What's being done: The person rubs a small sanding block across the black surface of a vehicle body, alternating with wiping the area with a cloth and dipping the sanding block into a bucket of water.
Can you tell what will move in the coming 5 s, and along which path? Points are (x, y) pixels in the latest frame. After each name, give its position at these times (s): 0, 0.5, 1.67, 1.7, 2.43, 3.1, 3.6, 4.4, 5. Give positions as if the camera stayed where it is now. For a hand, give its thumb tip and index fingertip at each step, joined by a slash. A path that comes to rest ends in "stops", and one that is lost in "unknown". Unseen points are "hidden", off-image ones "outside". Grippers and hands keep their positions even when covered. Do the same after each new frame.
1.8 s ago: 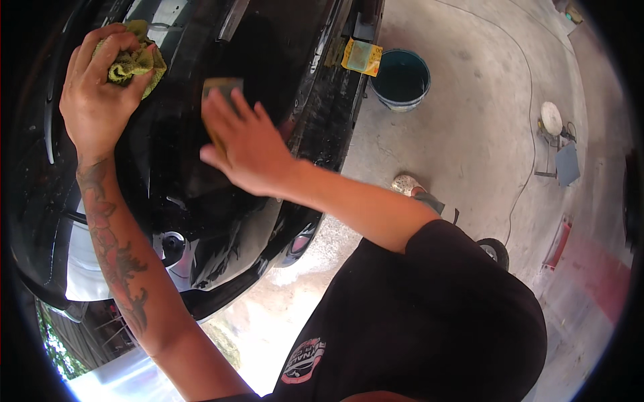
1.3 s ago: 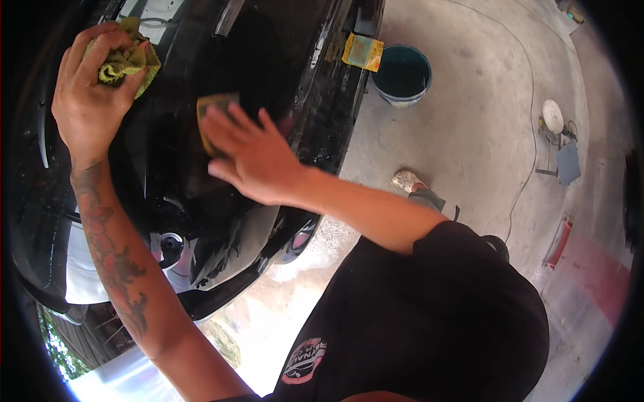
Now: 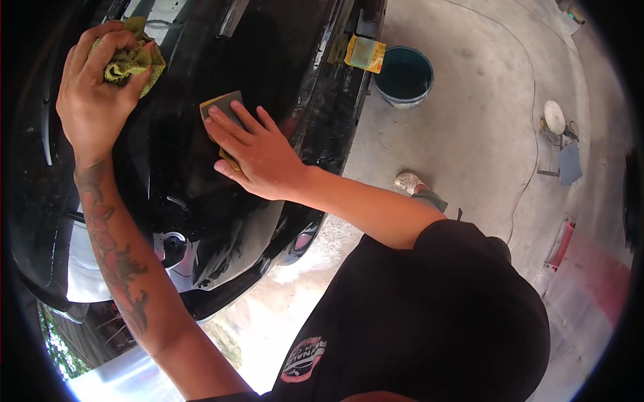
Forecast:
grey and yellow sanding block: (225, 121) (233, 127) (245, 94) (247, 111) (262, 52) (273, 88) (286, 70) (295, 67) (259, 142)
right hand: (224, 165)/(213, 121) (227, 172)/(220, 126) (227, 122)/(237, 76) (231, 145)/(236, 98) (239, 88)/(254, 49) (257, 118)/(274, 80) (265, 95)/(286, 63) (273, 87)/(294, 58) (257, 169)/(262, 127)

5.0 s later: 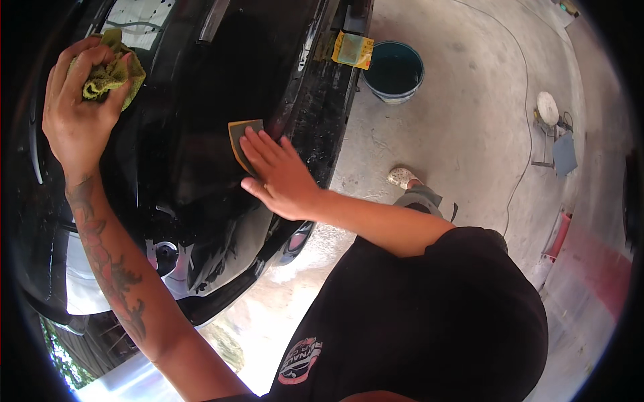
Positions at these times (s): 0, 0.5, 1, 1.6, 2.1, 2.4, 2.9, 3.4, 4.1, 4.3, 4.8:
grey and yellow sanding block: (248, 145) (281, 75) (276, 113) (217, 123) (210, 121) (224, 69) (220, 114) (221, 106) (244, 75) (247, 86) (263, 66)
yellow-green cloth: (113, 73) (117, 67) (117, 67) (116, 64) (133, 64) (130, 56) (124, 63) (123, 62) (126, 59) stops
left hand: (114, 67)/(104, 51) (116, 60)/(105, 44) (117, 62)/(109, 45) (114, 57)/(109, 36) (117, 59)/(133, 33) (127, 53)/(136, 29) (122, 56)/(124, 32) (119, 56)/(124, 31) (124, 50)/(124, 27) (121, 52)/(121, 28) (119, 53)/(121, 25)
right hand: (246, 172)/(251, 129) (258, 98)/(278, 69) (263, 145)/(266, 108) (207, 170)/(200, 121) (197, 168)/(199, 116) (198, 107)/(213, 62) (210, 155)/(210, 105) (214, 154)/(214, 103) (226, 111)/(243, 67) (233, 120)/(245, 77) (247, 90)/(265, 56)

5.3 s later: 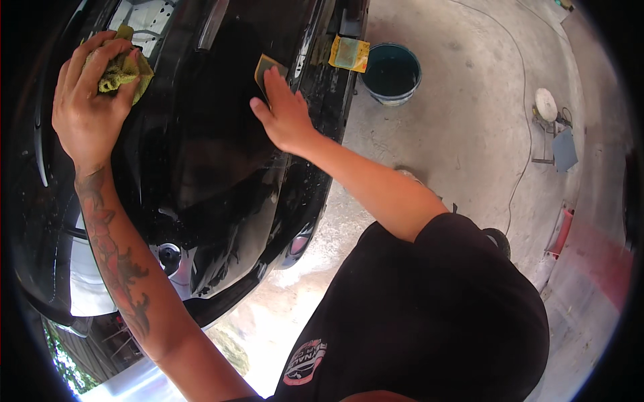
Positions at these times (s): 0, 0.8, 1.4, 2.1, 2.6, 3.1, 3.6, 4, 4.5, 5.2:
grey and yellow sanding block: (270, 78) (274, 79) (274, 120) (277, 135) (241, 148) (210, 146) (212, 132) (213, 104) (210, 138) (226, 68)
left hand: (119, 63)/(119, 37) (111, 74)/(112, 47) (119, 64)/(118, 41) (121, 62)/(121, 38) (123, 59)/(121, 36) unknown
right hand: (253, 98)/(271, 69) (258, 99)/(272, 73) (262, 133)/(274, 104) (283, 164)/(274, 127) (257, 178)/(232, 142) (234, 174)/(203, 142) (219, 173)/(196, 141) (205, 143)/(205, 100) (202, 177)/(199, 129) (203, 105)/(217, 59)

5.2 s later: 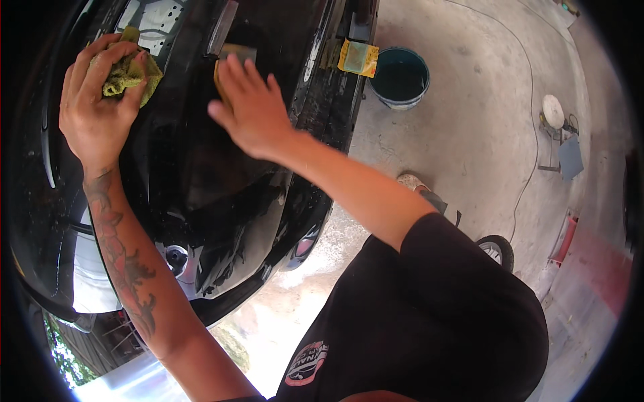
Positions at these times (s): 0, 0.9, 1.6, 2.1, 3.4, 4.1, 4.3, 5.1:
grey and yellow sanding block: (234, 71) (241, 95) (266, 72) (279, 84) (290, 107) (317, 80) (317, 88) (291, 119)
yellow-green cloth: (132, 72) (131, 74) (130, 70) (131, 68) (131, 73) (173, 25) (167, 29) (185, 17)
left hand: (132, 61)/(129, 40) (130, 60)/(125, 42) (129, 60)/(125, 40) (129, 61)/(126, 39) (131, 58)/(129, 34) (178, 36)/(168, 14) (174, 36)/(162, 24) (189, 20)/(179, 3)
right hand: (211, 108)/(226, 62) (223, 134)/(235, 88) (247, 103)/(264, 65) (261, 110)/(276, 77) (277, 132)/(287, 99) (299, 104)/(307, 75) (298, 112)/(306, 80) (293, 150)/(280, 120)

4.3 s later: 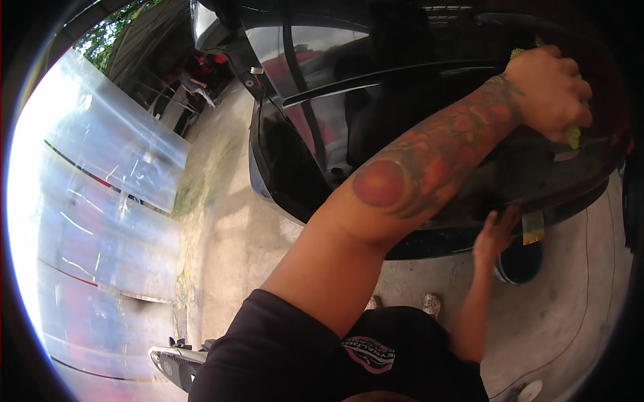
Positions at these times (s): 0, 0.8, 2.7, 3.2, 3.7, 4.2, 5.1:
grey and yellow sanding block: (512, 214) (495, 211) (481, 178) (507, 160) (536, 158) (525, 163) (498, 186)
yellow-green cloth: (571, 125) (574, 132) (542, 108) (540, 102) (538, 97) stops
left hand: (567, 132)/(573, 119) (574, 137)/(582, 124) (548, 103)/(557, 102) (552, 102)/(560, 94) (546, 89)/(557, 85) stops
right hand: (492, 207)/(512, 200) (473, 222)/(490, 201) (452, 193)/(479, 169) (479, 163)/(507, 148) (515, 151)/(540, 146) (498, 158)/(524, 151) (471, 186)/(500, 179)

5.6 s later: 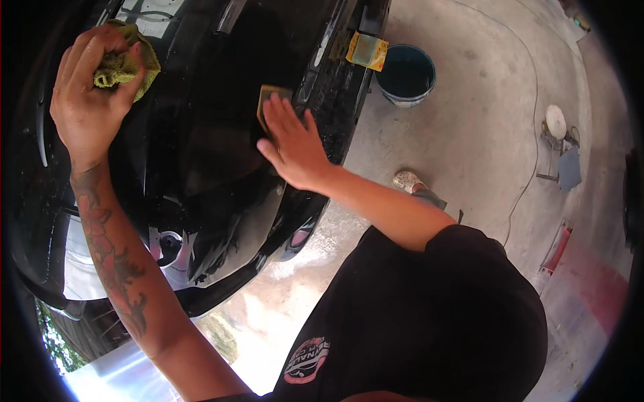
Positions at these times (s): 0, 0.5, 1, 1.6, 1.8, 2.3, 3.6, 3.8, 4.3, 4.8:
grey and yellow sanding block: (275, 109) (292, 64) (292, 77) (313, 59) (320, 40) (306, 83) (236, 111) (241, 117) (225, 102) (238, 40)
right hand: (260, 141)/(269, 101) (276, 89)/(291, 57) (277, 100)/(292, 66) (296, 80)/(312, 52) (306, 53)/(321, 30) (296, 101)/(302, 72) (243, 149)/(227, 114) (246, 157)/(230, 123) (214, 148)/(212, 102) (216, 79)/(233, 34)

